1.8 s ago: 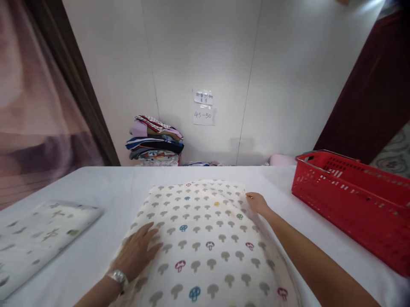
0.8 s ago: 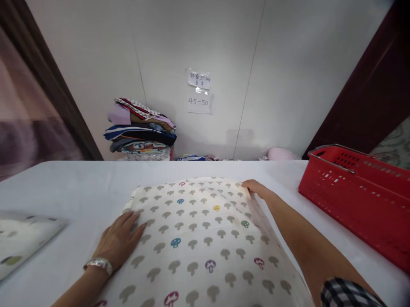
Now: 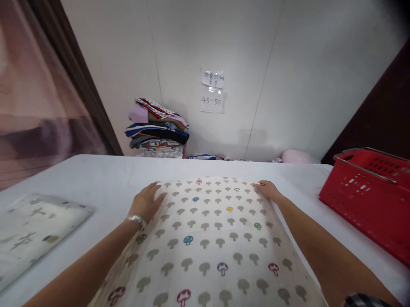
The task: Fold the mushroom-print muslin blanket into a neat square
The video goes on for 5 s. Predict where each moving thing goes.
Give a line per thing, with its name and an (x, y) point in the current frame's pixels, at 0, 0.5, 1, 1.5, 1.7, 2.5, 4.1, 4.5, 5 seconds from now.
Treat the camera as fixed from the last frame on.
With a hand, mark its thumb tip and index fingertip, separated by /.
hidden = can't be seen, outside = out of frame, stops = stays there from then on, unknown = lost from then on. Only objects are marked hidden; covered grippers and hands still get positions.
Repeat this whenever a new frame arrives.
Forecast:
mushroom-print muslin blanket: (208, 240) (210, 239) (211, 237) (211, 235) (211, 235) (209, 233) (213, 149) (224, 165) (204, 273)
left hand: (162, 194)/(160, 187) (176, 184)/(175, 179) (191, 183)/(190, 183) (188, 175)/(188, 176) (189, 176)/(188, 178) (171, 186)/(171, 177) unknown
right hand: (257, 185)/(257, 188) (255, 185)/(255, 183) (237, 183)/(235, 181) (235, 178)/(236, 180) (235, 178)/(235, 180) (254, 186)/(253, 184) (350, 73)/(342, 85) (380, 177)/(363, 176) outside

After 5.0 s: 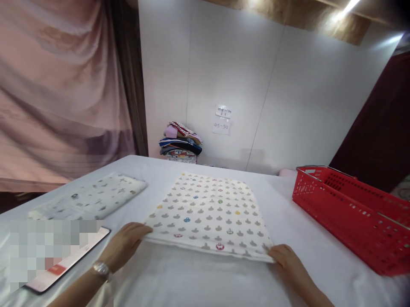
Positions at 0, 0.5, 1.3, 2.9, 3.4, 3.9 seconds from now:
mushroom-print muslin blanket: (210, 211) (207, 220) (207, 215) (222, 210) (228, 208) (231, 210)
left hand: (138, 240)/(152, 233) (134, 258)/(145, 249) (167, 228)/(171, 219) (175, 186)/(170, 188) (171, 193)/(169, 194) (224, 242)/(229, 250)
right hand: (277, 260)/(264, 255) (273, 271)/(263, 262) (237, 196)/(240, 190) (260, 191)/(264, 187) (271, 203)/(279, 201) (268, 209)/(278, 200)

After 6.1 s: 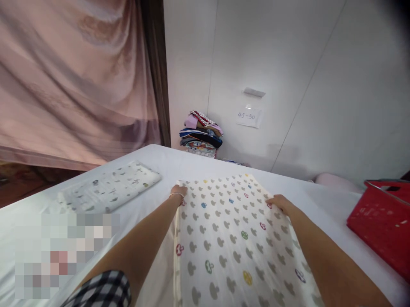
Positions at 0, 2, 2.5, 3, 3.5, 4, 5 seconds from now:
mushroom-print muslin blanket: (234, 243) (217, 216) (216, 223) (216, 220) stops
right hand: (266, 202)/(269, 200) (280, 274)/(291, 254) (291, 293)/(293, 272) (232, 286)/(227, 276) (236, 287)/(227, 282) (234, 288)/(228, 286) (237, 281)/(228, 267)

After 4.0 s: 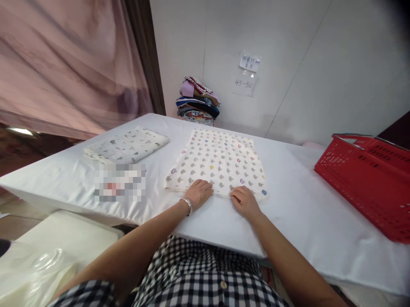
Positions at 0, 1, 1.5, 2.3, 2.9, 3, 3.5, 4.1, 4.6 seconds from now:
left hand: (211, 192)/(212, 193) (208, 189)/(213, 186) (174, 184)/(180, 180) (173, 164)/(181, 161) (170, 184)/(180, 180) (170, 184)/(179, 180) (183, 186)/(189, 183) (173, 188)/(186, 183) (171, 182)/(184, 179)
right hand: (234, 196)/(229, 196) (235, 192)/(229, 187) (250, 198)/(241, 192) (259, 173)/(253, 172) (258, 196)/(251, 195) (258, 197)/(251, 195) (257, 198)/(247, 194) (256, 201)/(242, 194) (259, 198)/(245, 189)

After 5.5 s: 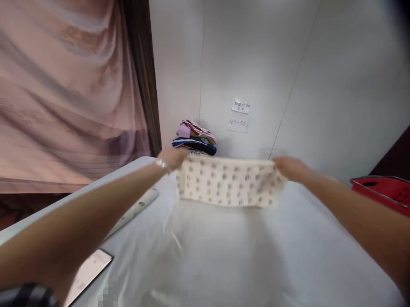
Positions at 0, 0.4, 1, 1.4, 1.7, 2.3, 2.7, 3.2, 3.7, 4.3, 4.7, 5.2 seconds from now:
mushroom-print muslin blanket: (231, 181) (231, 152) (218, 229) (218, 232) (219, 234) (219, 235) (221, 230) (219, 233) (221, 245) (223, 247) stops
right hand: (278, 168)/(276, 172) (302, 151)/(289, 148) (292, 296)/(273, 284) outside/(273, 292) outside/(268, 288) (253, 265)/(250, 246) (249, 232)/(252, 220) (238, 237)/(238, 228) outside/(188, 299) (199, 305)/(186, 298) outside/(187, 302) (199, 300)/(189, 289)

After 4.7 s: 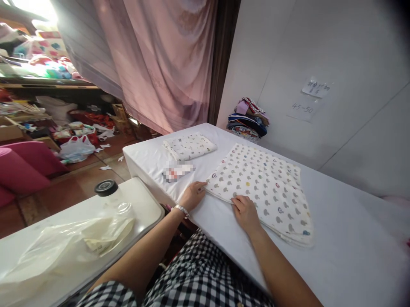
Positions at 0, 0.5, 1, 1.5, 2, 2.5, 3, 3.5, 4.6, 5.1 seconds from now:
left hand: (204, 191)/(208, 184) (204, 190)/(208, 184) (204, 192)/(205, 186) (202, 190)/(205, 183) (201, 190)/(206, 185) (202, 188)/(206, 188) (219, 198)/(223, 194) (223, 196)/(225, 196) stops
right hand: (235, 204)/(230, 200) (238, 201)/(232, 196) (238, 201)/(232, 195) (239, 201)/(232, 194) (238, 202)/(231, 196) (240, 202)/(234, 196) (239, 203)/(235, 200) (238, 204)/(234, 201) (246, 204)/(240, 203) (245, 208)/(241, 206)

